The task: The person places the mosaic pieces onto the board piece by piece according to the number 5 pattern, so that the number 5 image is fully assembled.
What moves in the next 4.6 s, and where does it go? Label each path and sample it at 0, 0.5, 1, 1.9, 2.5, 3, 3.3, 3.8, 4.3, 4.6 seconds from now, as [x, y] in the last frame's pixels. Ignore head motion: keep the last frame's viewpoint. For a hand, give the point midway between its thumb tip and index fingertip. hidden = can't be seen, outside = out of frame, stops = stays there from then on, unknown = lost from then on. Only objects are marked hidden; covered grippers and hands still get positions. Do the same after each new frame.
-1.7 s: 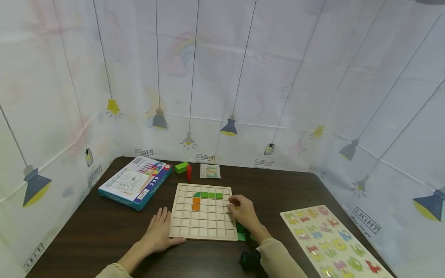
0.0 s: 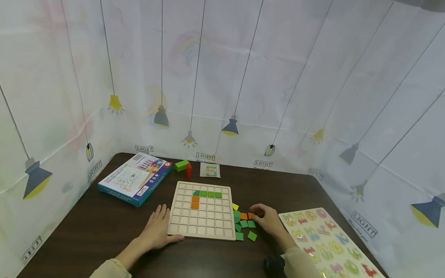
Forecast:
orange square tile: [251, 215] [252, 214] [243, 208] [213, 204] [204, 205] stops
right hand: [258, 211] [259, 209] [251, 204] [221, 200] [212, 200] [211, 201] [211, 201] [225, 200] [242, 201] [249, 204]

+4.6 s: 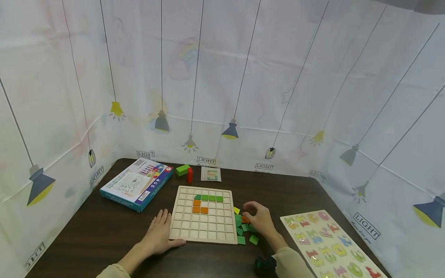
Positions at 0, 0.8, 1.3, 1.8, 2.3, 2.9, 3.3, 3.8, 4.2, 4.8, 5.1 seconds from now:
orange square tile: [245, 219] [246, 218] [247, 216] [247, 213] [230, 210] [213, 209] stops
right hand: [251, 207] [254, 211] [253, 211] [253, 209] [236, 205] [220, 204] [220, 205] [220, 205] [228, 202] [245, 203] [246, 203]

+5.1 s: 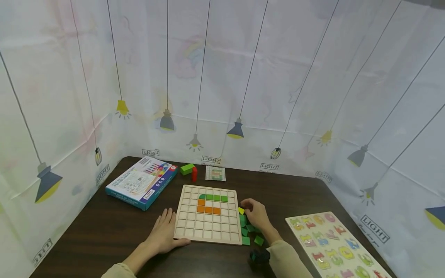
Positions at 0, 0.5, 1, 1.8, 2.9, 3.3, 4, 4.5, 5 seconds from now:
yellow rounded tile: [241, 210] [241, 211] [242, 208] [244, 206] [224, 208] stops
right hand: [250, 204] [249, 205] [250, 205] [249, 203] [230, 206] [230, 206] [231, 207] [244, 205] [259, 213]

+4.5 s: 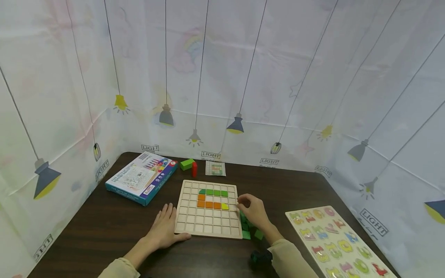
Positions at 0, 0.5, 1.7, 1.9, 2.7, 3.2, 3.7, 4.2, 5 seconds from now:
green square tile: hidden [257, 223] [258, 223] [258, 223] [250, 216] [232, 213] [226, 213] stops
right hand: [244, 200] [259, 208] [265, 219] [265, 219] [257, 211] [239, 209] [233, 208] [232, 209] [252, 207]

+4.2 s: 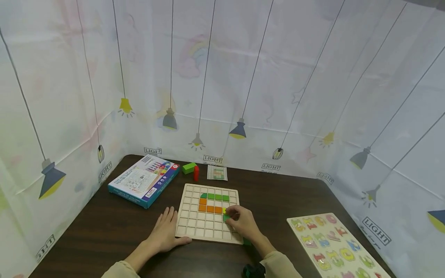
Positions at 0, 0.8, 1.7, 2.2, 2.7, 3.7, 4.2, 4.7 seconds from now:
green square tile: [252, 228] [252, 228] [252, 228] [252, 228] [253, 224] [233, 223] [228, 225] [227, 226]
right hand: [233, 213] [253, 212] [260, 221] [260, 223] [261, 220] [242, 218] [236, 220] [235, 221]

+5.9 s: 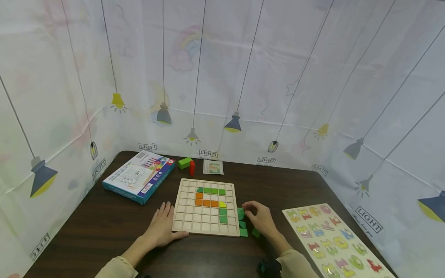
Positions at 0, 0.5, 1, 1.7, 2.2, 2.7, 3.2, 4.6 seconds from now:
green rounded tile: [241, 217] [242, 216] [245, 216] [253, 217] [253, 217] [245, 216] [230, 220] [224, 227]
right hand: [251, 207] [250, 209] [253, 210] [257, 213] [257, 213] [249, 211] [235, 216] [237, 212]

